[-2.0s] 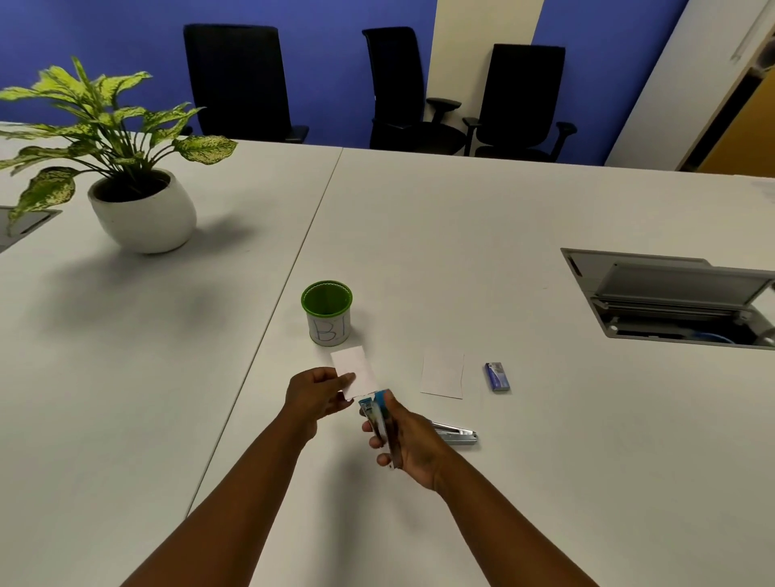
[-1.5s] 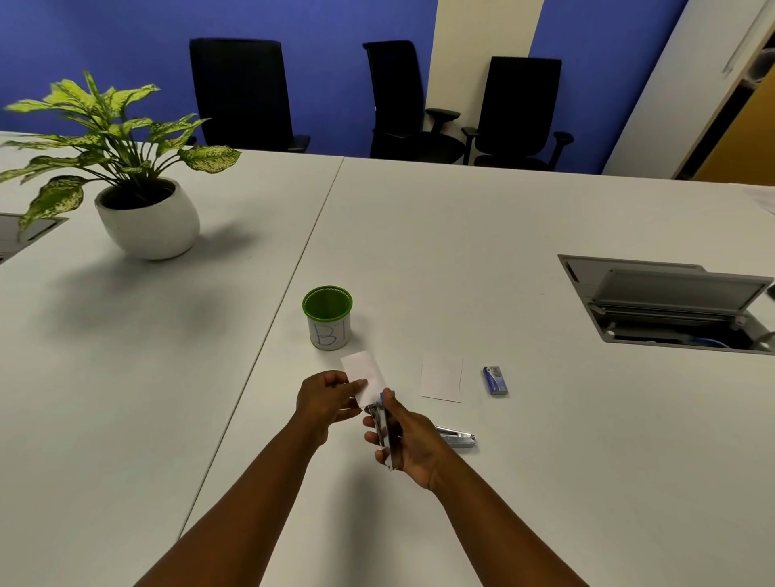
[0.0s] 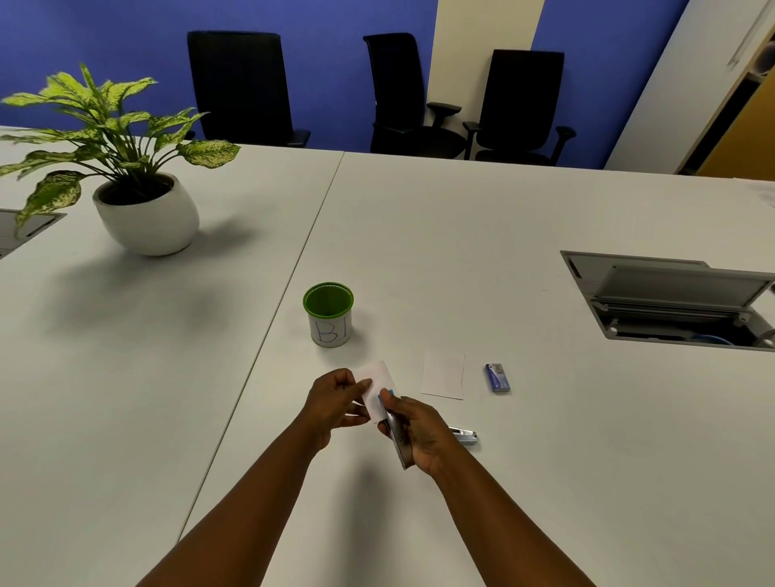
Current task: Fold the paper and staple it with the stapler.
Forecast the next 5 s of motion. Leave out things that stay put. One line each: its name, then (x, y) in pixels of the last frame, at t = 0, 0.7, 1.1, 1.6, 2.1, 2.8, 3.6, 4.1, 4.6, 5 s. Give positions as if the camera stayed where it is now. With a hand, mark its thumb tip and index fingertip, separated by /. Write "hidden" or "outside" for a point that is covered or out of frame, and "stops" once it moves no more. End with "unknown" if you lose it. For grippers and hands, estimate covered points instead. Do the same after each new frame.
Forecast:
folded white paper: (377, 387) (351, 381) (335, 379) (336, 380) (354, 370) (378, 371) (378, 367) (367, 344) (352, 297) (331, 302)
metal stapler with light blue tips: (396, 427) (408, 423) (373, 426) (370, 431) (380, 431) stops
left hand: (370, 380)/(357, 390) (340, 372)/(331, 385) (323, 369)/(316, 384) (323, 373)/(316, 386) (340, 365)/(340, 373) (372, 365)/(366, 365) (372, 365)/(365, 361) (347, 352)/(343, 350) (304, 338)/(306, 300) (300, 356)/(309, 320)
right hand: (378, 391)/(378, 401) (391, 391)/(389, 408) (365, 433)/(365, 402) (367, 433)/(360, 402) (367, 386)/(374, 378) (418, 384)/(411, 373) (404, 372)/(401, 370) (393, 344)/(393, 344) (369, 285)/(366, 286) (343, 284)/(340, 284)

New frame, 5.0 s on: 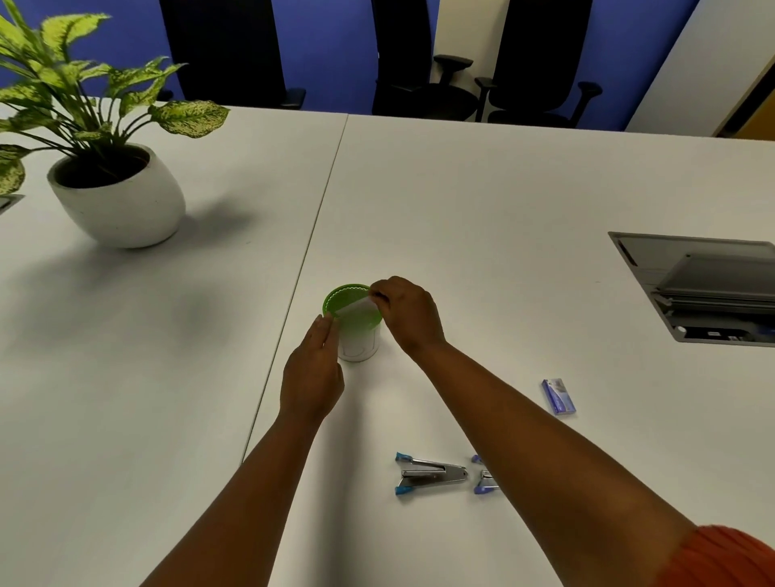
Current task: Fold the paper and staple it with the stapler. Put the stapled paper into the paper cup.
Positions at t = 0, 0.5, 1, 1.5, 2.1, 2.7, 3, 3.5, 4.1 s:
metal stapler with dark blue tips: (487, 478) (487, 478) (487, 478) (487, 478) (507, 462) (552, 494) (533, 501) (546, 504) (565, 490)
left hand: (323, 380)/(332, 335) (327, 354)/(333, 315) (324, 355)/(333, 314) (323, 401)/(332, 349) (353, 435)/(356, 391) (391, 520)/(351, 465) (400, 528)/(350, 465) (454, 411)/(468, 422) (535, 429)/(546, 411)
right hand: (375, 292)/(371, 290) (379, 329)/(366, 324) (466, 353)/(459, 345) (476, 399)/(485, 389) (495, 481)/(488, 444) (553, 430)/(516, 446) (531, 440)/(494, 456) (565, 439)/(503, 440) (574, 417)/(534, 431)

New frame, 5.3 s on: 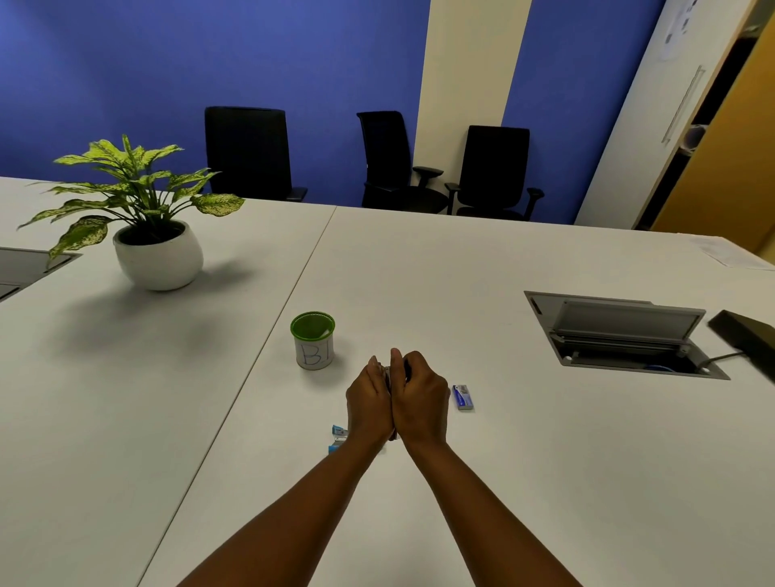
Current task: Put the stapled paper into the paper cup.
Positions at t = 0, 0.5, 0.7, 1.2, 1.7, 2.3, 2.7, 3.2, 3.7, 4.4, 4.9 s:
metal stapler with dark blue tips: (394, 387) (394, 389) (395, 388) (373, 392) (348, 377) (371, 408) (370, 414) (365, 413) (358, 407) (378, 418) (390, 443)
left hand: (371, 359)/(392, 379) (374, 357)/(392, 379) (374, 357)/(392, 380) (333, 348)/(355, 356) (306, 332)/(322, 331) (341, 339)/(359, 347) (337, 345)/(355, 356) (331, 348)/(345, 353) (325, 345)/(345, 358) (341, 362)/(360, 376) (359, 455)/(371, 448)
right hand: (394, 352)/(397, 375) (393, 354)/(396, 373) (393, 356)/(397, 375) (397, 345)/(398, 366) (381, 408)/(378, 388) (368, 364)/(352, 338) (368, 377)/(358, 373) (357, 385)/(359, 384) (360, 384)/(359, 383) (389, 421)/(376, 432) (418, 439)/(412, 434)

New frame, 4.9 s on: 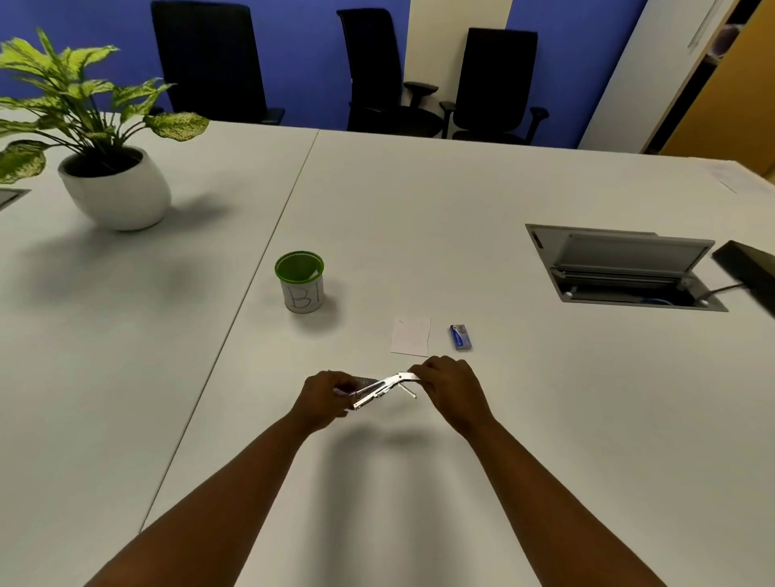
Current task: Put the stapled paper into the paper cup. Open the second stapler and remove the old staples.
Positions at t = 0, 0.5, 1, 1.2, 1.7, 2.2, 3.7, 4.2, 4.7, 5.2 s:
metal stapler with dark blue tips: (387, 385) (387, 391) (399, 408) stops
small piece of old staples: hidden (348, 458) (348, 458) (348, 458) (348, 458) (348, 458) (298, 269) hidden hidden hidden
blue staple box: (460, 336) (460, 336) (460, 336) (460, 336) (460, 336) (460, 336) (460, 336) (460, 336) (457, 335) (443, 335)
left hand: (356, 400)/(368, 394) (352, 405)/(363, 401) (353, 402)/(358, 405) (355, 407)/(362, 404) (349, 400)/(353, 397) (300, 378)/(293, 361) (293, 397)/(284, 369) (294, 395)/(284, 368) (292, 395)/(282, 369) (292, 386)/(281, 363)
right hand: (416, 383)/(411, 377) (420, 381)/(406, 376) (437, 395)/(429, 396) (440, 399)/(435, 397) (444, 396)/(439, 394) (360, 428)/(359, 420) (302, 269)/(300, 265) (337, 275)/(332, 272) (450, 346)/(460, 331) (442, 351)/(448, 329)

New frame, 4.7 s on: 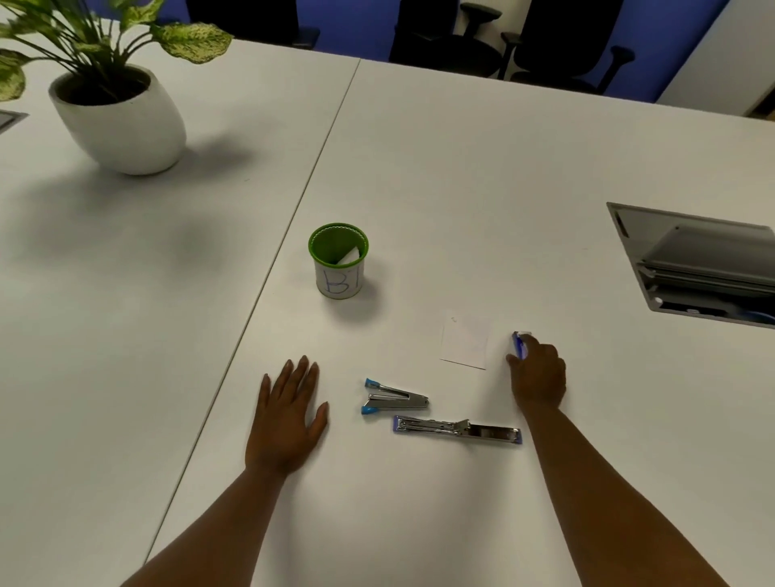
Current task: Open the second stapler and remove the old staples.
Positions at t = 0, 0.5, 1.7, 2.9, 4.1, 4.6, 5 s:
blue staple box: (521, 345) (511, 350) (456, 390) (447, 394) (445, 403) (447, 394) (450, 395)
left hand: (322, 404)/(311, 368) (322, 392)/(309, 359) (432, 383)/(460, 381) (424, 389)/(442, 381) (431, 397)/(445, 389) (430, 388)/(444, 381) (438, 390)/(453, 385)
right hand: (513, 357)/(525, 339) (508, 370)/(519, 344) (462, 409)/(483, 364) (497, 394)/(492, 378) (492, 400)/(483, 387) (506, 406)/(482, 377) (490, 382)/(483, 381)

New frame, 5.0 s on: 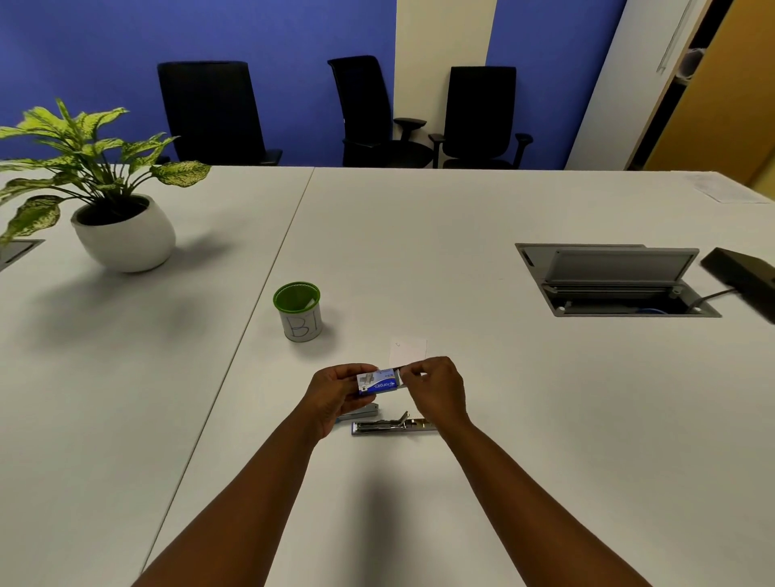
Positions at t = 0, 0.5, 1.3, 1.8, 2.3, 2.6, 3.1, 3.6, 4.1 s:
blue staple box: (378, 381) (381, 386) (350, 380) (344, 389) (366, 393) (372, 394) (378, 392) (379, 389) (407, 381)
strip of new staples: hidden hidden (406, 404) (397, 466) stops
left hand: (368, 377)/(376, 370) (373, 381)/(379, 374) (336, 384)/(343, 375) (332, 393)/(338, 383) (352, 393)/(362, 385) (362, 391)/(371, 384) (366, 391)/(379, 382) (362, 389)/(379, 380) (346, 392)/(361, 379)
right hand: (406, 367)/(405, 371) (404, 377)/(403, 385) (405, 407)/(404, 401) (401, 473)/(398, 456) (402, 381)/(397, 378) (395, 388)/(397, 382) (400, 385)/(399, 386) (404, 388)/(405, 376) (409, 395)/(414, 375)

